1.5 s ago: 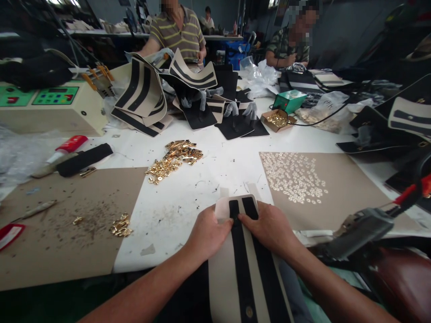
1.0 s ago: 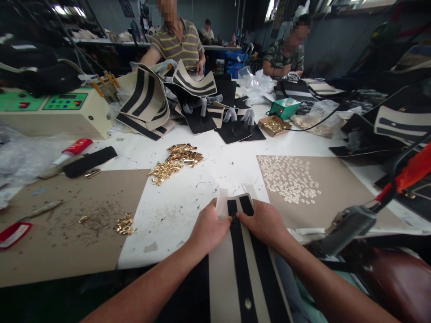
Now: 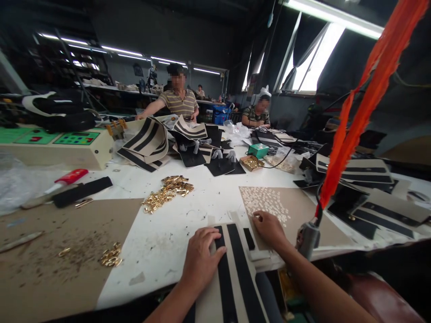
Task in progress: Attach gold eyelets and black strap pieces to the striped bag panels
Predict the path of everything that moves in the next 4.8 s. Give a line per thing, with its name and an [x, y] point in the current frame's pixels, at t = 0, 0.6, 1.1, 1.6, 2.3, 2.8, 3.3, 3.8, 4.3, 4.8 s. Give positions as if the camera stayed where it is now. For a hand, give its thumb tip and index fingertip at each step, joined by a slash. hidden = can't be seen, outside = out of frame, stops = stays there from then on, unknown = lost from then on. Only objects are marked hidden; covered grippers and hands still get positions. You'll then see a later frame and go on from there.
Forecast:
beige bag panel with black stripes: [230, 278] [229, 291] [228, 297] [229, 299] [230, 298] [227, 294] [224, 293] [225, 291] [225, 288] [231, 300]
grey electric screwdriver: [307, 242] [307, 242] [307, 242] [307, 242] [309, 243] [253, 204] [242, 206] [239, 210] [234, 208] [286, 227]
right hand: [257, 217]/[254, 215] [257, 223]/[258, 227] [226, 237]/[227, 243] [224, 237]/[223, 241] [293, 242]/[299, 250] [228, 209]/[235, 213] [219, 212]/[225, 221] [216, 219]/[222, 226] [212, 219]/[219, 224] [272, 226]/[273, 232]

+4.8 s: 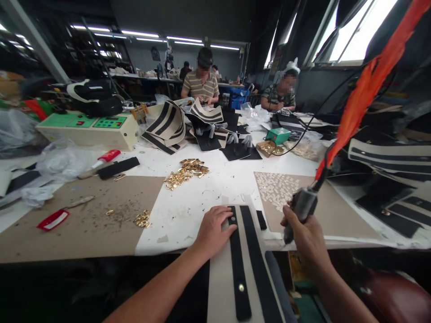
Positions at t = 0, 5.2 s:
left hand: [233, 225]/[235, 215] [104, 218]/[105, 219]
right hand: [285, 208]/[285, 215] [194, 233]/[196, 225]

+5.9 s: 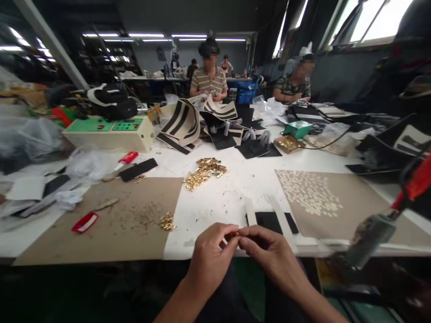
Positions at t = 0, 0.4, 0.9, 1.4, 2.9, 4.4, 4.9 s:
small gold eyelet stud: [238, 233] [279, 249] [284, 249] [264, 212] [257, 218] stops
left hand: [233, 237]/[239, 232] [266, 251]/[280, 246] [268, 251]/[282, 250] [252, 230]/[255, 226] [261, 236]/[261, 220] [254, 229]/[255, 220] unknown
right hand: [240, 239]/[235, 236] [277, 254]/[270, 248] [281, 253]/[279, 254] [267, 217]/[267, 218] [262, 220]/[262, 225] [255, 184]/[254, 182] [243, 139]/[242, 138]

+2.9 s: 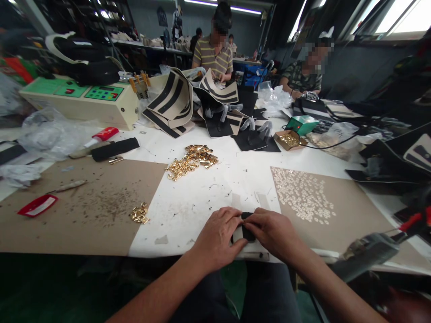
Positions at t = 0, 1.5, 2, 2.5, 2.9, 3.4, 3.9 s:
beige bag panel with black stripes and black back: [252, 142] [252, 142] [245, 141] [262, 168] [236, 278] [245, 310] [249, 291]
left hand: [244, 242]/[246, 225] [237, 232]/[240, 223] unknown
right hand: [248, 223]/[246, 229] [246, 182]/[245, 179] [240, 129]/[239, 128] [280, 128]/[283, 114] [269, 305]/[257, 274] [271, 281]/[252, 259] [258, 254]/[255, 251]

